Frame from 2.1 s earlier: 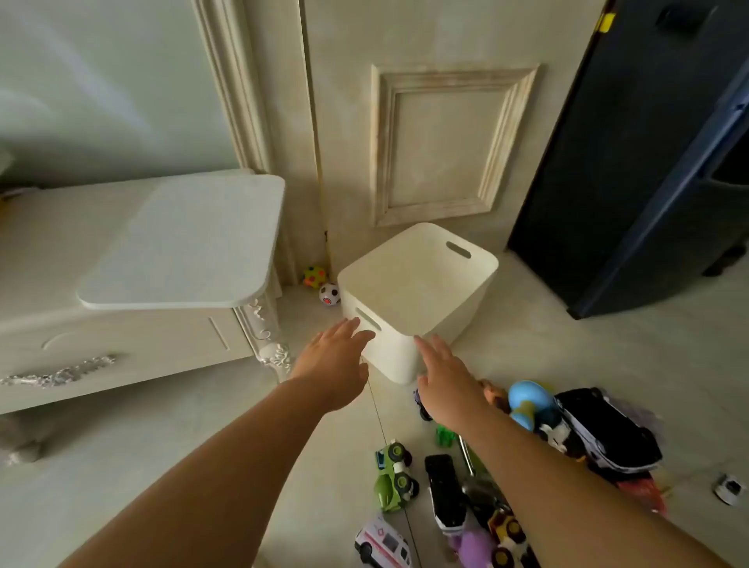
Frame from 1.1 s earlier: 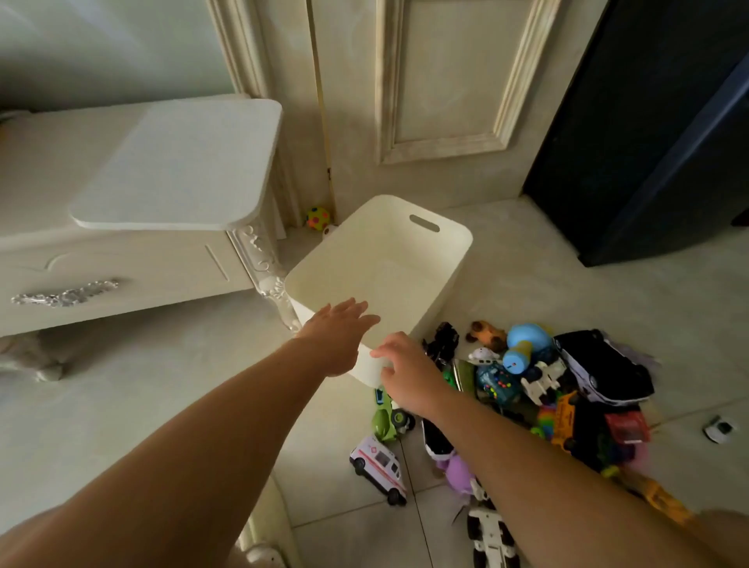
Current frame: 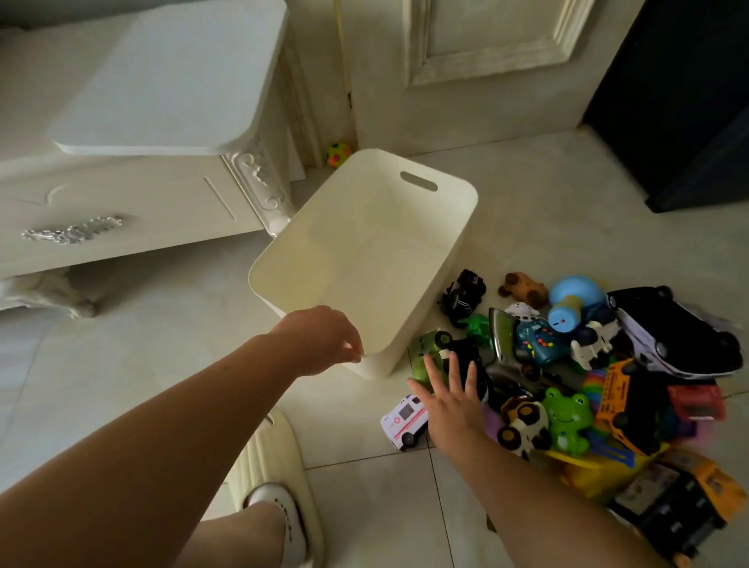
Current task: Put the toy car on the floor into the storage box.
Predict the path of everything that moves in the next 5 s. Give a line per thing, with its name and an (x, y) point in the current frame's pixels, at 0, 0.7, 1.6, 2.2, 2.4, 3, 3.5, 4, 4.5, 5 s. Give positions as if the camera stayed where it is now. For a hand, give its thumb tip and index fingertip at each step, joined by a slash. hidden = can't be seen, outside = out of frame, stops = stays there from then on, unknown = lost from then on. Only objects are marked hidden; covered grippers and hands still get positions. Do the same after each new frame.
white plastic storage box: (363, 260) (324, 347) stops
large toy ambulance: (674, 334) (674, 334) (669, 332) (570, 226) (410, 241) (353, 311) (362, 298) (352, 305) stops
green toy military truck: (428, 354) (428, 354) (428, 354) (428, 354) (428, 354) (428, 354) (428, 354) (439, 347) (454, 315) (412, 285)
left hand: (361, 351)/(364, 346) (378, 458)/(378, 444) (562, 378)/(559, 355) (535, 246)/(514, 247) (391, 243)/(408, 245) (349, 287)/(335, 312) (364, 292)/(358, 301) (412, 283)/(417, 272) (428, 284)/(433, 271) (410, 278)/(404, 270)
right hand: (435, 412)/(414, 367) (504, 395)/(490, 365) (654, 368)/(701, 336) (649, 239)/(634, 247) (472, 241)/(462, 255) (489, 293)/(487, 294) (489, 305)/(485, 304) (449, 354)/(455, 336) (465, 318)/(464, 318) (472, 325)/(461, 336)

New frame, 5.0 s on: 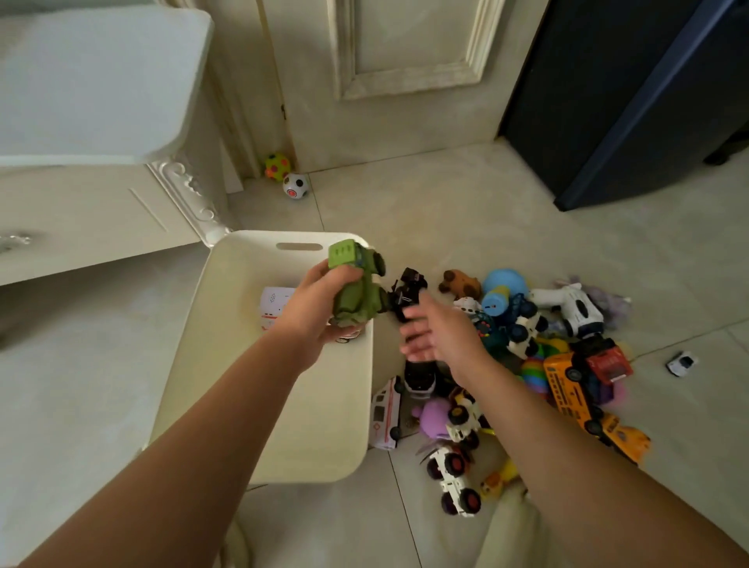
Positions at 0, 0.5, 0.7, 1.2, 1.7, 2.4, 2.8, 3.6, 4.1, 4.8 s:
green toy military truck: (355, 282) (291, 342) (295, 358) (265, 392) (302, 432) stops
small toy ambulance: (385, 413) (386, 437) (391, 427) (308, 344) (338, 435) stops
orange toy school bus: (571, 390) (571, 390) (571, 390) (571, 390) (571, 390) (571, 390) (569, 382) (472, 356) (434, 344) (249, 408)
yellow and cream toy truck: (465, 419) (465, 419) (465, 419) (465, 419) (465, 419) (465, 419) (465, 419) (465, 419) (473, 395) (305, 342)
left hand: (353, 276)/(347, 270) (292, 334)/(295, 333) (299, 349)/(299, 342) (287, 385)/(257, 369) (317, 419)/(309, 418) (401, 280)/(415, 268) (523, 377)/(529, 371) (482, 336)/(461, 340) (451, 319)/(433, 320) (277, 384)/(252, 374)
right hand: (414, 317)/(406, 329) (366, 424)/(374, 389) (367, 402)/(377, 390) (283, 347)/(310, 298) (326, 410)/(334, 404) (470, 291)/(457, 285) (570, 388)/(579, 374) (495, 372)/(485, 375) (463, 403)/(479, 380) (311, 349)/(319, 320)

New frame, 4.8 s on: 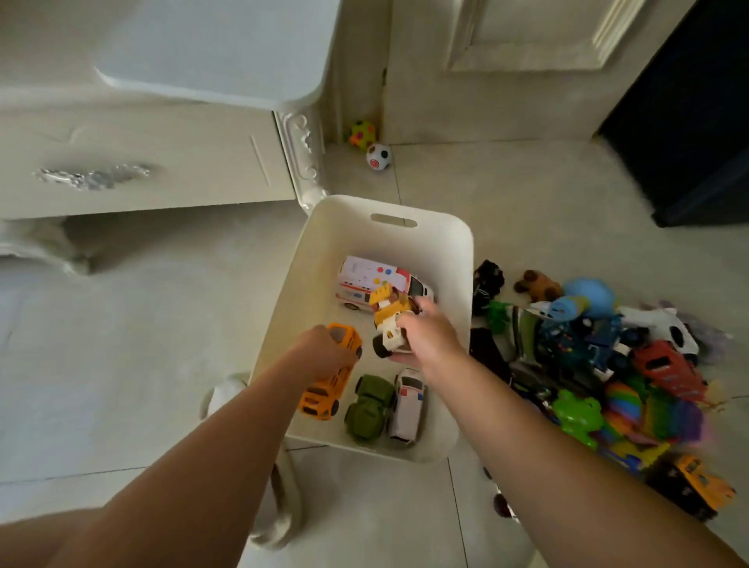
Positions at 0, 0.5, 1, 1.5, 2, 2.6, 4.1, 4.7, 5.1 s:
orange toy school bus: (331, 372) (333, 385) (323, 374) (328, 395) stops
yellow and cream toy truck: (392, 319) (360, 329) (339, 330) (333, 325) stops
cream and red toy truck with red wheels: (503, 504) (503, 504) (503, 504) (503, 504) (503, 504) (502, 476) (395, 323) (361, 323) (343, 310)
white toy police car with black underside: (487, 354) (487, 354) (487, 354) (487, 354) (487, 354) (487, 354) (514, 315) (406, 335) (371, 336)
left hand: (358, 354)/(330, 339) (347, 385)/(324, 365) (335, 385)/(313, 371) (325, 347)/(323, 340) (529, 336)/(539, 321) (514, 452)/(498, 435) (400, 306)/(402, 309) (355, 306)/(363, 318) (335, 299)/(344, 307)
right hand: (400, 327)/(406, 298) (365, 335)/(359, 319) (353, 329)/(362, 321) (366, 313)/(359, 292) (561, 344)/(546, 336) (508, 481)/(513, 447) (541, 300)/(531, 291) (399, 303)/(408, 316) (389, 313)/(396, 310)

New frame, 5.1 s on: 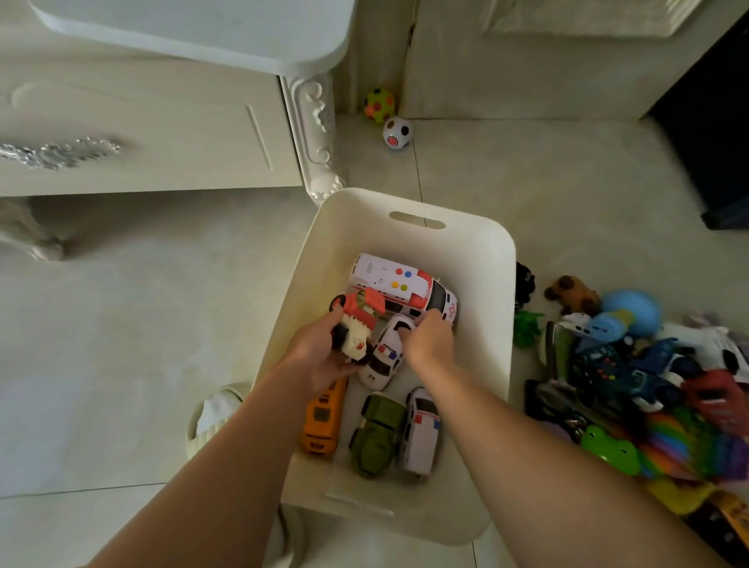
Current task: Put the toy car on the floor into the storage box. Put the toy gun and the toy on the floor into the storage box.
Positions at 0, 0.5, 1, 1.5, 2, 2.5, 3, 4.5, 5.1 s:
cream and red toy truck with red wheels: (356, 323) (403, 348) (411, 352) (421, 348) (427, 351) (432, 355) stops
white toy police car with black underside: (386, 351) (376, 383) (383, 351) (387, 347) stops
orange and black toy container truck: (720, 525) (720, 525) (720, 525) (720, 525) (720, 525) (720, 525) (744, 551) (622, 388) (576, 356)
green frog balance toy: (611, 450) (611, 450) (611, 450) (611, 450) (611, 450) (611, 450) (611, 450) (615, 466) (593, 426)
left hand: (346, 310)/(356, 318) (384, 323)/(392, 340) (369, 356)/(372, 341) (377, 367)/(386, 349) (579, 322)/(603, 323) outside/(747, 454) (693, 459)/(678, 443) (601, 347)/(609, 356) (559, 318)/(543, 317)
right hand: (407, 325)/(415, 321) (404, 319)/(412, 323) (423, 360)/(428, 337) (429, 354)/(434, 328) (600, 322)/(591, 307) outside (690, 524)/outside (629, 428)/(621, 426) (582, 375)/(620, 372)

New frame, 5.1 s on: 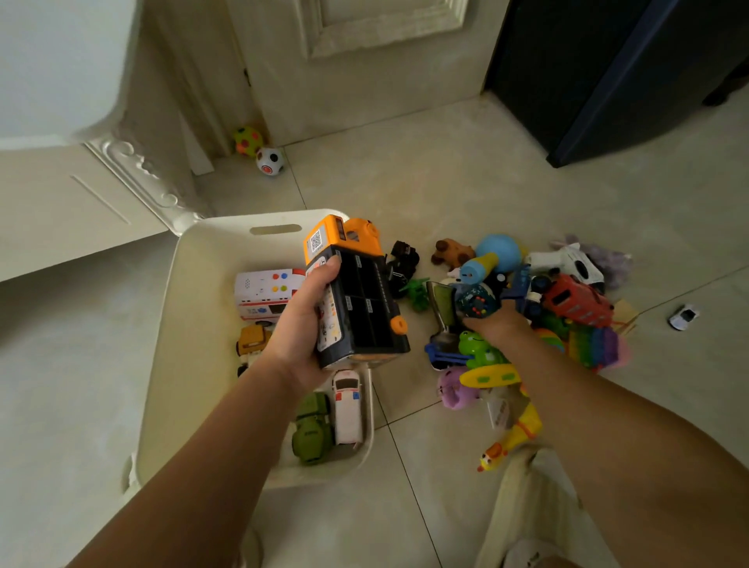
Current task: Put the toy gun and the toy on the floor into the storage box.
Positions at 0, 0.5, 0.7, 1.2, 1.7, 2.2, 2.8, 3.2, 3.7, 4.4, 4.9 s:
orange and black toy container truck: (353, 293) (241, 343) (224, 375) (235, 396) (240, 389) (244, 386) (236, 386) (227, 383) (223, 408) stops
green frog balance toy: (483, 357) (445, 278) (322, 290) (315, 410) (321, 416) (317, 408) (330, 426) (316, 433) (330, 435) stops
teal bead puzzle can: (476, 301) (407, 216) (293, 224) (278, 375) (269, 407) (276, 423) stops
green and orange toy gun: (445, 322) (445, 322) (445, 322) (445, 322) (445, 322) (445, 322) (445, 322) (445, 322) (445, 322) (457, 335) (467, 294)
left hand: (341, 269)/(363, 275) (258, 321)/(271, 330) (251, 360)/(243, 353) (225, 388)/(206, 368) (232, 423)/(231, 353) (235, 400)/(238, 357) (243, 413)/(252, 354) (261, 402)/(262, 356) (393, 287)/(409, 250) (433, 322)/(431, 289) (468, 319)/(449, 284)
right hand: (461, 318)/(497, 306) (416, 228)/(408, 242) (292, 237)/(299, 227) (276, 384)/(293, 383) (267, 404)/(277, 388) (279, 370)/(302, 379) (311, 398)/(325, 390) (312, 400)/(319, 384) (452, 299)/(441, 290) (475, 367)/(477, 325) (457, 284)/(478, 272)

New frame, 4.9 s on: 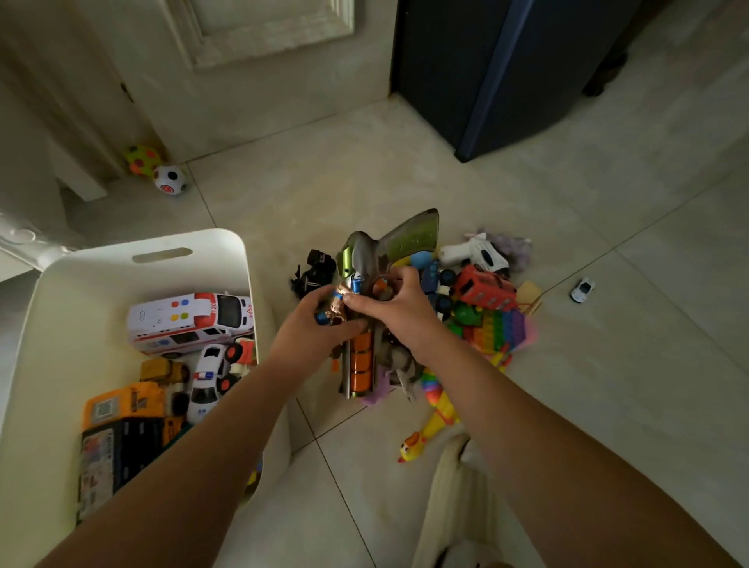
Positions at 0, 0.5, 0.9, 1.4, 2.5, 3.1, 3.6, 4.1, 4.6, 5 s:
green and orange toy gun: (363, 299) (350, 283) (349, 292) (350, 295) (20, 400) (9, 394) (35, 386) (89, 341) (186, 360) (214, 370)
blue toy truck: (437, 285) (437, 285) (434, 294) (429, 303) (111, 423) (205, 348) (208, 386) (174, 382) (216, 372) hidden
red toy bus: (485, 288) (488, 286) (496, 289) (480, 283) (135, 355) (137, 372) stops
left hand: (362, 323)/(345, 291) (338, 295)/(333, 283) (336, 302)/(329, 292) (337, 301)/(328, 288) (16, 396)/(11, 374) (5, 389)/outside (34, 386)/(26, 370) (111, 335)/(104, 315) (188, 373)/(204, 334) (251, 374)/(241, 321)
right hand: (344, 290)/(375, 275) (420, 281)/(476, 265) (415, 299)/(463, 267) (422, 312)/(445, 286) (127, 437)/(105, 387) (187, 349)/(214, 315) (196, 388)/(206, 348) (65, 313)/(152, 257) (158, 331)/(197, 285) (210, 320)/(195, 261)

